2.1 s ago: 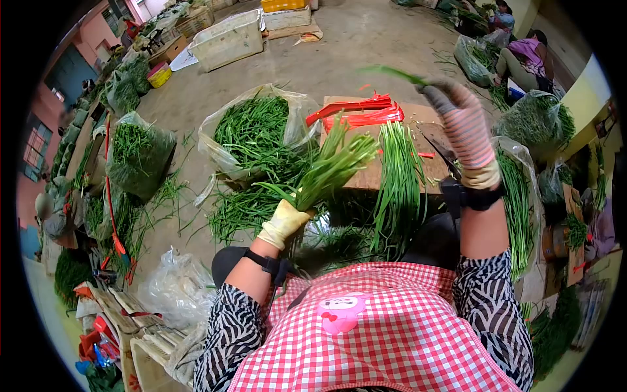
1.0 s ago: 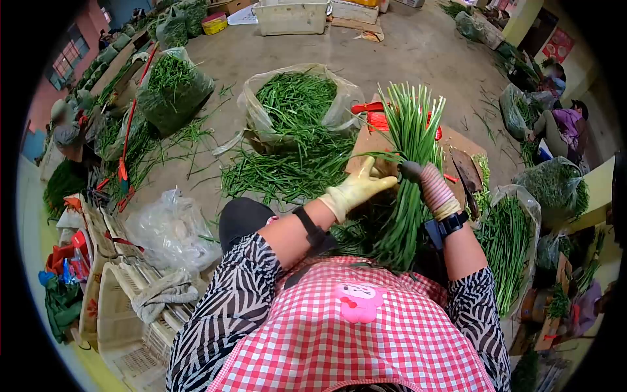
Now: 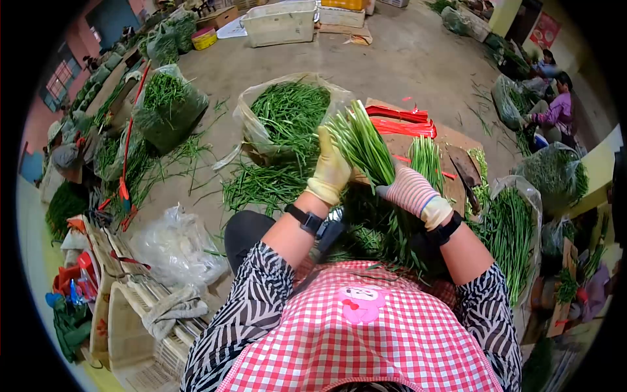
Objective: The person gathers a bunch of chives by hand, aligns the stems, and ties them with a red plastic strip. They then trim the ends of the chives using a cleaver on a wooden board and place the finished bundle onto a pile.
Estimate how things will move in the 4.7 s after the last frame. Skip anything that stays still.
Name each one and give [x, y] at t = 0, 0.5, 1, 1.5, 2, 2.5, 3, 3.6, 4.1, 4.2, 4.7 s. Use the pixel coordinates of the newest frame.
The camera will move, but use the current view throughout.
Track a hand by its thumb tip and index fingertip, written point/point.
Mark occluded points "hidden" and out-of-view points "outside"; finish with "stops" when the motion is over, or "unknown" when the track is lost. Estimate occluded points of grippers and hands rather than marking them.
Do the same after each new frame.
bunch of green chives: [378, 169] [368, 183] [375, 217] [385, 224] [309, 155] [283, 122] [292, 118] [323, 144] [415, 177] [416, 177] [457, 194]
left hand: [321, 124]/[358, 117] [350, 147]/[364, 133] [372, 170]/[379, 157] [387, 172]/[392, 165] [276, 97]/[278, 94] [224, 60]/[225, 58] [216, 46]/[225, 42] [240, 51]/[240, 39] [446, 123]/[445, 116] [446, 120]/[444, 115] [416, 140]/[411, 138]
right hand: [379, 189]/[390, 162] [387, 216]/[390, 178] [402, 229]/[402, 202] [353, 166]/[340, 147] [430, 150]/[419, 144] [408, 178]/[402, 170] [403, 180]/[398, 177] [375, 235]/[374, 232] [394, 179]/[417, 130] [391, 168]/[421, 137] [462, 152]/[460, 155]

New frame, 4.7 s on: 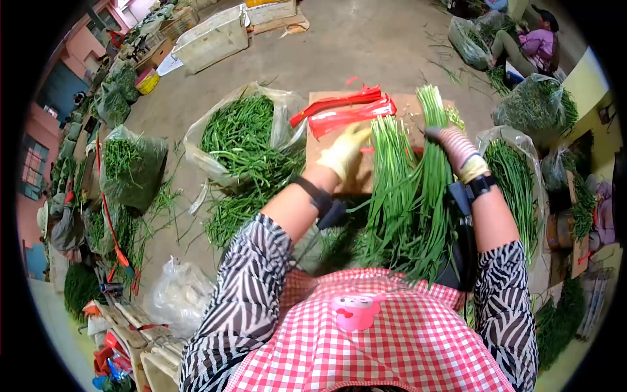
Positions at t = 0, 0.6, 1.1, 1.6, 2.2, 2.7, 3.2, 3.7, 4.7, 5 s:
bunch of green chives: [433, 176] [393, 179] [402, 182] stops
bunch of green chives: hidden hidden hidden hidden hidden [522, 194] [517, 210] [526, 205] [547, 174] [476, 143]
left hand: [369, 130]/[365, 126] [386, 151]/[378, 137] [343, 157]/[328, 158] [340, 150]/[332, 151] [342, 146]/[336, 146] [311, 155]/[310, 160] [417, 169]/[418, 167] [509, 188]/[509, 180] [567, 149]/[565, 146] [499, 82]/[502, 96]
right hand: [426, 128]/[425, 131] [390, 140]/[411, 134] [420, 148]/[419, 149] [425, 148]/[427, 142] [430, 150]/[433, 151] [529, 210]/[534, 199] [518, 253]/[521, 252] [532, 248]/[534, 248] [489, 246]/[506, 230] [527, 207]/[532, 190]

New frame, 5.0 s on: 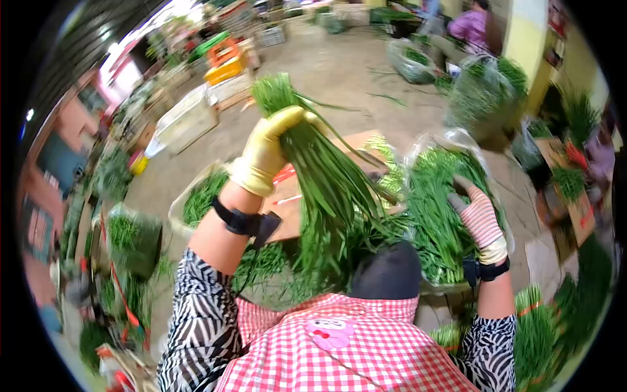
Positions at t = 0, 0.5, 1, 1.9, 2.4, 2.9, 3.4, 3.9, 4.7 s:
bunch of green chives: [318, 167] [242, 236] [296, 287] [214, 257] [229, 246] [221, 251] [211, 250] stops
left hand: [294, 110]/[310, 117] [212, 217]/[222, 214] [274, 265]/[297, 273] [207, 251]/[217, 248] [244, 275]/[254, 264] [228, 278]/[233, 275] [216, 272]/[223, 267] stops
right hand: [448, 201]/[455, 181] [241, 247]/[237, 226] [260, 281]/[270, 283] [210, 238]/[218, 233] [209, 244]/[210, 236] [241, 170]/[245, 165] [217, 217]/[210, 188] [221, 209]/[224, 200] [227, 200]/[227, 196]

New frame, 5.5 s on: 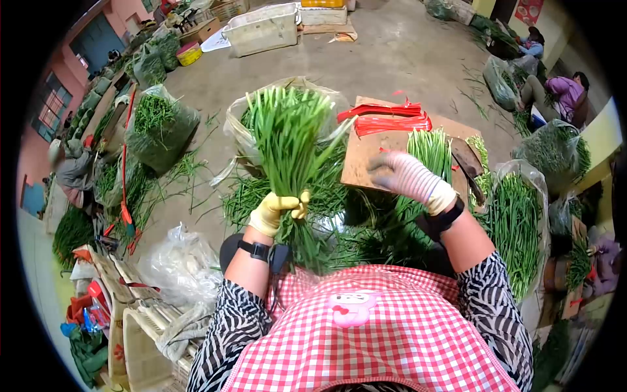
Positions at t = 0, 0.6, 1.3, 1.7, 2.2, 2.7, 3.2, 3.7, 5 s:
bunch of green chives: [290, 169] [312, 173] [307, 173] [324, 175] [320, 173] [323, 173] [320, 171] [322, 169] [336, 179]
left hand: [297, 201]/[305, 197] [318, 214]/[327, 206] [312, 209]/[319, 201] [322, 215]/[332, 202] [321, 211]/[331, 196] [321, 211]/[331, 195] [323, 208]/[331, 195] [323, 207]/[331, 194] [329, 219]/[340, 206]
right hand: [376, 180]/[375, 169] [343, 161]/[337, 129] [395, 164]/[393, 146] [368, 153]/[360, 136] [409, 125]/[408, 120] [385, 148]/[382, 147] [414, 128]/[408, 130] [401, 132]/[396, 137] [375, 167]/[378, 155]

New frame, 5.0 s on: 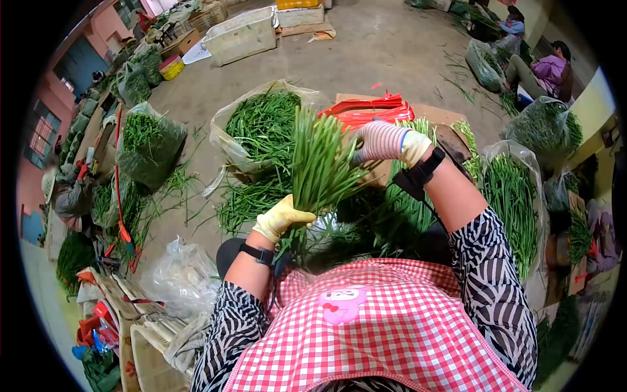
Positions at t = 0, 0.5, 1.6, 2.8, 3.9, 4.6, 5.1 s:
bunch of green chives: [318, 178] [318, 175] [318, 181] [328, 183] stops
right hand: [355, 162]/[358, 150] [382, 114]/[380, 108] [342, 148]/[345, 135] [366, 88]/[365, 82] [349, 148]/[341, 128] [368, 141]/[357, 120] [351, 156]/[345, 137]

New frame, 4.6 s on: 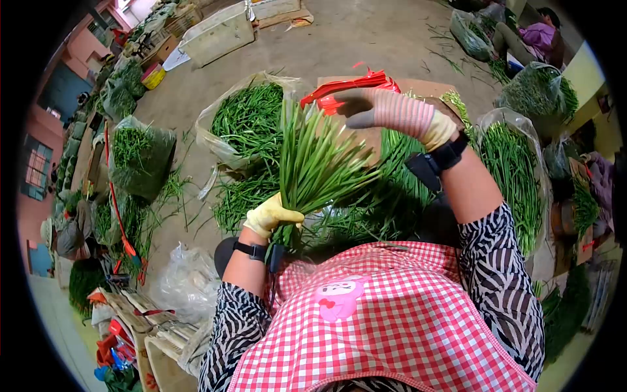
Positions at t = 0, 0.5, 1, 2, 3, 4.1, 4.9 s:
bunch of green chives: [313, 174] [315, 173] [301, 170] [308, 171] [315, 167] [323, 179] [317, 179]
right hand: [345, 123]/[333, 103] [332, 141]/[324, 121] [419, 83]/[401, 73] [345, 151]/[346, 145] [327, 121]/[331, 124] [336, 71]/[333, 66] [311, 111]/[307, 106]

